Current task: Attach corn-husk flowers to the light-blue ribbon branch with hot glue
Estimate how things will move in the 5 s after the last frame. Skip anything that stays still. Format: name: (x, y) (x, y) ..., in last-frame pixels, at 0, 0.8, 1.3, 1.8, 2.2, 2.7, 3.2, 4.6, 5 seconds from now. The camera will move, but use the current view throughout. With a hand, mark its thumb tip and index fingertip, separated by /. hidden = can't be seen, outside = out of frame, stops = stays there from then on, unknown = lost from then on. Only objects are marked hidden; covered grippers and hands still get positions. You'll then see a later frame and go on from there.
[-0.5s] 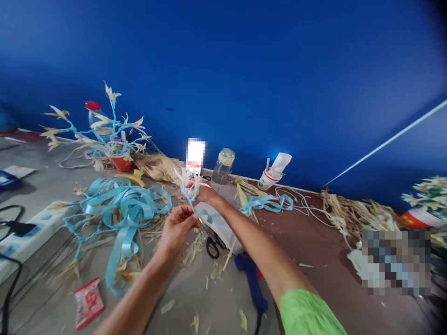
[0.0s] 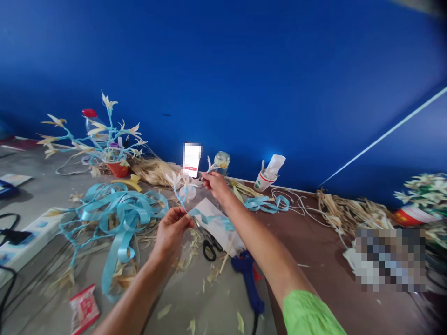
light-blue ribbon branch with husk flowers: (181, 195) (204, 204) (205, 205) (204, 205) (205, 206) (207, 207) (208, 207) (207, 208) (205, 205)
single corn-husk flower sprig: (211, 167) (227, 208) (226, 209) (228, 211) (235, 212) (230, 212) (229, 216) (227, 214) (225, 211)
blue hot glue gun: (247, 275) (247, 275) (247, 275) (247, 275) (247, 275) (247, 275) (247, 275) (254, 275) (309, 298)
left hand: (194, 213)/(187, 213) (212, 230)/(206, 224) (212, 230)/(207, 225) (212, 230)/(207, 224) (213, 232)/(207, 226) (214, 233)/(208, 226) (213, 233)/(208, 228) (210, 234)/(203, 227) (208, 232)/(202, 225)
right hand: (202, 173)/(205, 177) (213, 218)/(213, 218) (213, 219)/(213, 220) (211, 221)/(211, 225) (221, 218)/(221, 226) (216, 219)/(219, 228) (215, 223)/(217, 233) (255, 287)/(254, 272) (299, 288)/(275, 271)

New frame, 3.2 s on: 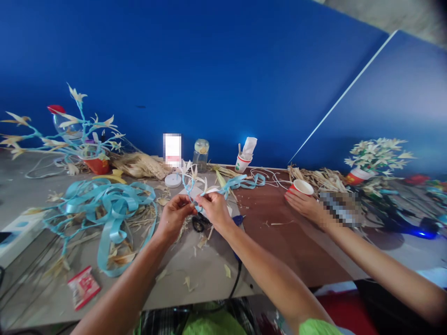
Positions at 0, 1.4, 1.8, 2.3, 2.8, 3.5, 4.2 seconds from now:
blue hot glue gun: (237, 222) (233, 230) (261, 220) (227, 216) (222, 217) stops
right hand: (197, 196)/(199, 205) (237, 244)/(236, 234) (262, 227)/(247, 222) (218, 220)/(213, 219) (214, 225)/(211, 228) stops

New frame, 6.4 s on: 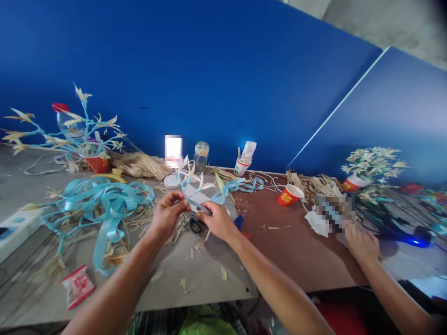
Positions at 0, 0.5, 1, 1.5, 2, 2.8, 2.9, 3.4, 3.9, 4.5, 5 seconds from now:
light-blue ribbon branch with husk flowers: (185, 184) (193, 190) (198, 192) (202, 194) (198, 193) (193, 190) (192, 190) (197, 190) stops
single corn-husk flower sprig: (204, 185) (209, 189) (214, 188) (219, 190) hidden hidden hidden hidden hidden hidden hidden
light-blue ribbon strand: (229, 190) (226, 191) (231, 189) (237, 189) (232, 193) (225, 206) (219, 207) (214, 204) (212, 212) (214, 208) (226, 207)
left hand: (190, 203)/(184, 199) (192, 205)/(188, 202) (196, 210)/(192, 206) (197, 215)/(195, 211) (195, 217)/(193, 212) (192, 213)/(189, 208) (192, 212)/(190, 208) (194, 214)/(192, 210) (195, 215)/(193, 210) (197, 214)/(195, 210) (197, 211)/(194, 208)
right hand: (197, 213)/(194, 212) (212, 210)/(214, 213) (237, 183)/(233, 185) (233, 173)/(233, 173) (229, 180)/(232, 184) (221, 188)/(219, 187) (215, 196)/(213, 198) (208, 193)/(203, 200) (200, 215)/(195, 214) (208, 211)/(202, 209) (227, 199)/(218, 199)

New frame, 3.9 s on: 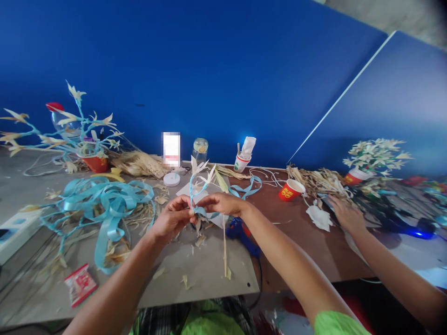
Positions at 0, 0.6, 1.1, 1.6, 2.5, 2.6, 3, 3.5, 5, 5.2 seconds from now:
light-blue ribbon strand: (212, 208) (214, 205) (225, 203) (221, 202) (238, 192) (239, 192) (230, 201) (228, 199) stops
left hand: (194, 212)/(192, 207) (196, 211)/(194, 208) (196, 209)/(193, 205) (197, 210)/(195, 207) (199, 208)/(197, 206) (199, 208)/(196, 205) (194, 202)/(190, 200) (192, 200)/(187, 198) (198, 207)/(194, 205) (194, 202)/(190, 200)
right hand: (200, 212)/(195, 211) (207, 208)/(202, 206) (226, 196)/(216, 196) (212, 203)/(208, 208) (210, 205)/(213, 209) (209, 206)/(211, 208) (226, 204)/(225, 185) (217, 218)/(208, 205) (196, 204)/(202, 211) (211, 197)/(210, 192)

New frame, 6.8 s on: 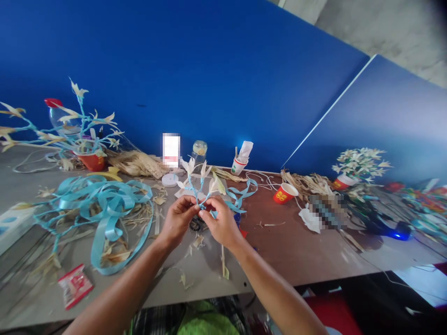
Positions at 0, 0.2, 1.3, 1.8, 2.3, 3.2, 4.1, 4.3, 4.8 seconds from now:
light-blue ribbon branch with husk flowers: (196, 188) (197, 190) (192, 189) (194, 190) (195, 191) (193, 189) (218, 190) (211, 188) (204, 192)
right hand: (204, 210)/(202, 209) (203, 206)/(203, 209) (203, 209)/(202, 204) (202, 206)/(201, 210) (208, 208)/(202, 210) (197, 205)/(198, 208) (210, 203)/(209, 208) (204, 203)/(203, 210) (202, 206)/(200, 212)

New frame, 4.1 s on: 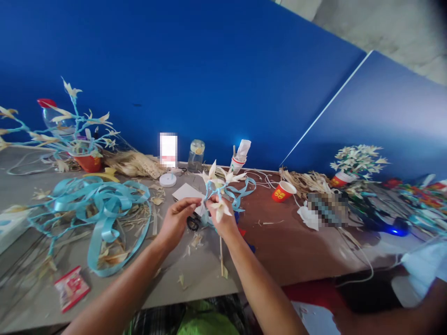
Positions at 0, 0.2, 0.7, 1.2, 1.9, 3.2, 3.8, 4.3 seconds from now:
light-blue ribbon branch with husk flowers: (215, 189) (208, 187) (201, 191) stops
right hand: (207, 202)/(207, 207) (202, 202)/(201, 209) (200, 205)/(197, 211) (202, 208)/(199, 214) (199, 209)/(205, 215) (199, 208)/(198, 209) stops

